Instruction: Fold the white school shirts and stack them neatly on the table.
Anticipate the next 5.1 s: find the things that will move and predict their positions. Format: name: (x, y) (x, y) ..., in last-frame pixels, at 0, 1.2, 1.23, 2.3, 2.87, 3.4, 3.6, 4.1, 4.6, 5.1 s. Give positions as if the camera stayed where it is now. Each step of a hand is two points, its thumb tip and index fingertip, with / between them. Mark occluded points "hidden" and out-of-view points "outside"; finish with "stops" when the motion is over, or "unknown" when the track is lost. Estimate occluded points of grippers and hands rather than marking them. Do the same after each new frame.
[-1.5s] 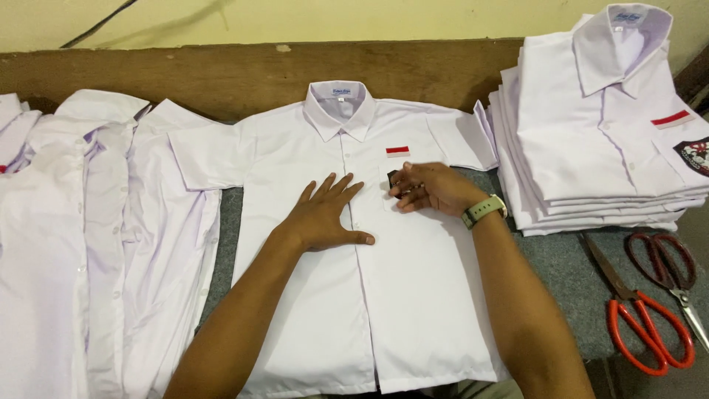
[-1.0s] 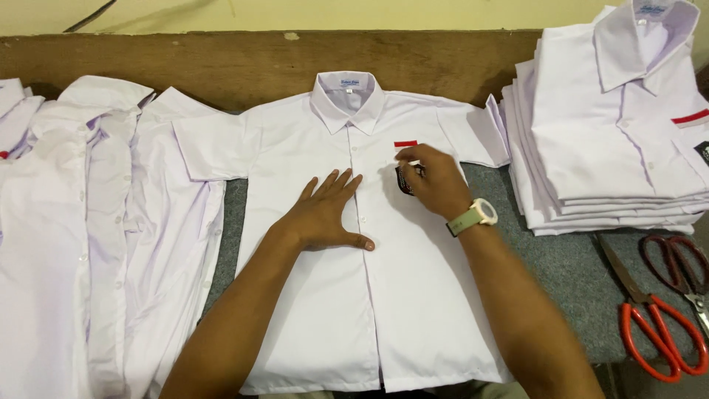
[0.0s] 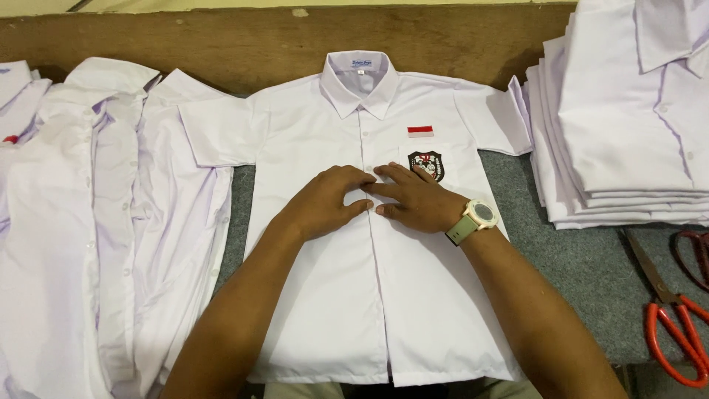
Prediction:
left hand: (368, 204)/(373, 179) (373, 231)/(374, 180) (373, 231)/(374, 180) (360, 215)/(357, 178) (355, 199)/(361, 176) (393, 295)/(396, 292) (395, 296)/(405, 283) (400, 319)/(396, 280) (428, 398)/(424, 373) outside/(410, 387)
right hand: (375, 207)/(363, 189) (377, 210)/(370, 196) (377, 209)/(371, 197) (345, 211)/(359, 203) (376, 190)/(391, 212) (362, 191)/(385, 206) (360, 193)/(380, 207) (349, 200)/(371, 208) (366, 245)/(399, 259) (420, 266)/(413, 272)

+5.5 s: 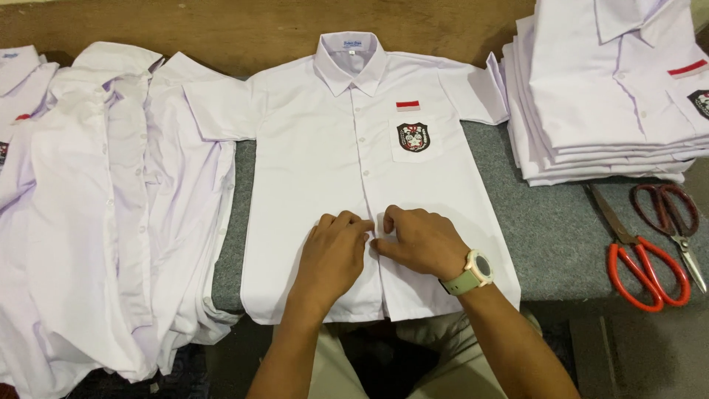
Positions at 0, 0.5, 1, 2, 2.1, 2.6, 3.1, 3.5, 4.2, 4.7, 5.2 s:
left hand: (361, 235)/(370, 229) (364, 232)/(371, 220) (358, 233)/(372, 230) (387, 304)/(385, 320) (384, 304)/(385, 320) (380, 310)/(379, 322) (375, 319)/(381, 323) (372, 315)/(377, 318) (382, 323)/(391, 340) (386, 325)/(394, 310) (381, 316)/(381, 291)
right hand: (373, 245)/(393, 235) (390, 225)/(392, 231) (397, 227)/(392, 229) (407, 268)/(394, 255) (401, 270)/(395, 252) (393, 306)/(384, 261) (398, 316)/(384, 259) (406, 318)/(386, 260) (405, 324)/(387, 283) (394, 323)/(389, 309) (393, 339)/(378, 319)

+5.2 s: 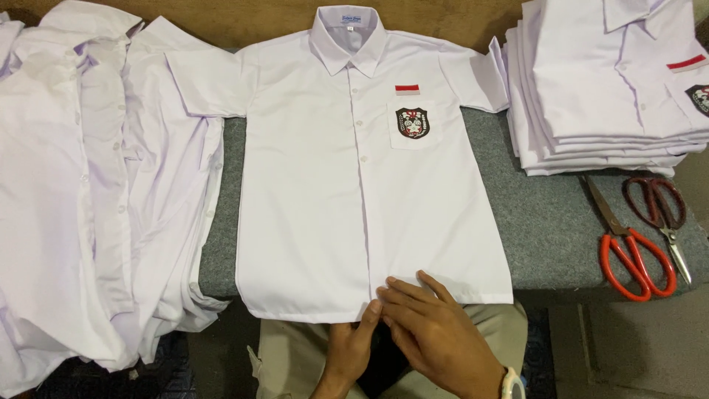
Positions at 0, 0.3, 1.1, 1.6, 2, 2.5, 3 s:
left hand: (377, 302)/(376, 277) (379, 298)/(388, 312) (379, 304)/(387, 316) (369, 300)/(381, 314) (377, 304)/(382, 316) (375, 304)/(384, 328) (472, 182)/(469, 161)
right hand: (389, 326)/(375, 306) (371, 249)/(364, 216) (438, 288)/(439, 236) (467, 275)/(492, 220) (497, 280)/(511, 252) (498, 284)/(506, 265) (497, 286)/(503, 267)

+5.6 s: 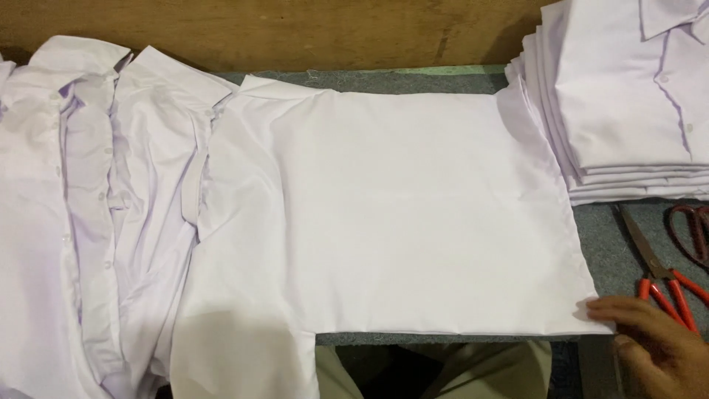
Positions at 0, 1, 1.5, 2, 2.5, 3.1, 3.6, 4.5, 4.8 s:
white school shirt with chest badge: (388, 213) (362, 219) (365, 223) (365, 222) (349, 218) (344, 208) (348, 216) (364, 219) (364, 219)
right hand: (620, 333)/(587, 309) (550, 200)/(575, 230) (548, 180)/(562, 207) (546, 186)/(565, 216) (471, 99)/(470, 90) (489, 86)/(497, 88) (489, 87)/(485, 75) (455, 106)/(480, 91) (456, 107)/(480, 92)

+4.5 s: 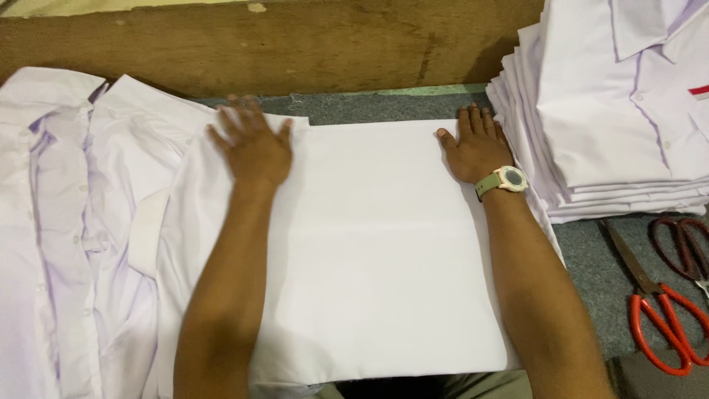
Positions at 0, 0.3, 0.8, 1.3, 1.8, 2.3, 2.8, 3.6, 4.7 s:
left hand: (291, 122)/(255, 103) (399, 195)/(390, 164) (283, 170)/(265, 139) (336, 259)/(327, 221) (366, 296)/(358, 251) (262, 272)/(234, 239) (287, 238)/(263, 211) (277, 147)/(248, 136) (386, 194)/(378, 157)
right hand: (441, 128)/(464, 112) (442, 129)/(464, 112) (443, 129)/(465, 113) (443, 130)/(465, 113) (443, 129)/(465, 113) (443, 130)/(464, 114) (442, 130)/(464, 114) (446, 135)/(468, 112) (541, 243)/(540, 229)

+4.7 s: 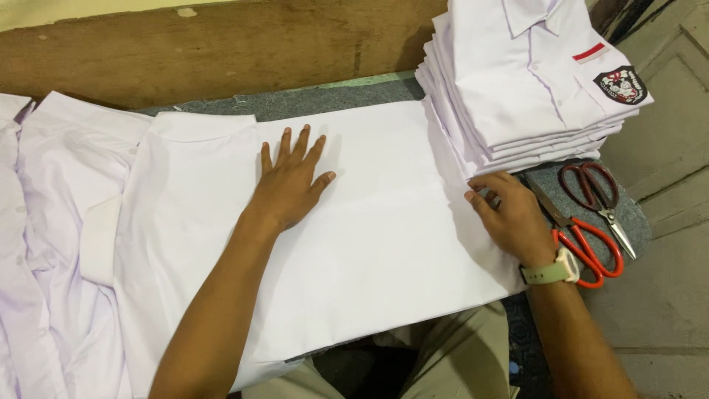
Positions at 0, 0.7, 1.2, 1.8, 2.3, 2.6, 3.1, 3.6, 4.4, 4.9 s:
left hand: (331, 170)/(320, 139) (431, 189)/(442, 183) (410, 171)/(427, 163) (404, 188)/(410, 183) (400, 183)/(403, 177) (400, 178)/(402, 182) (412, 188)/(408, 165) (413, 188)/(410, 164) (387, 184)/(387, 143) (322, 142)/(303, 127)
right hand: (470, 196)/(469, 185) (469, 185)/(473, 194) (471, 178)/(470, 194) (472, 187)/(477, 202) (470, 188)/(476, 200) (471, 188)/(477, 201) (470, 192)/(479, 202) (467, 198)/(478, 217) (397, 198)/(414, 170) (374, 169)/(385, 141)

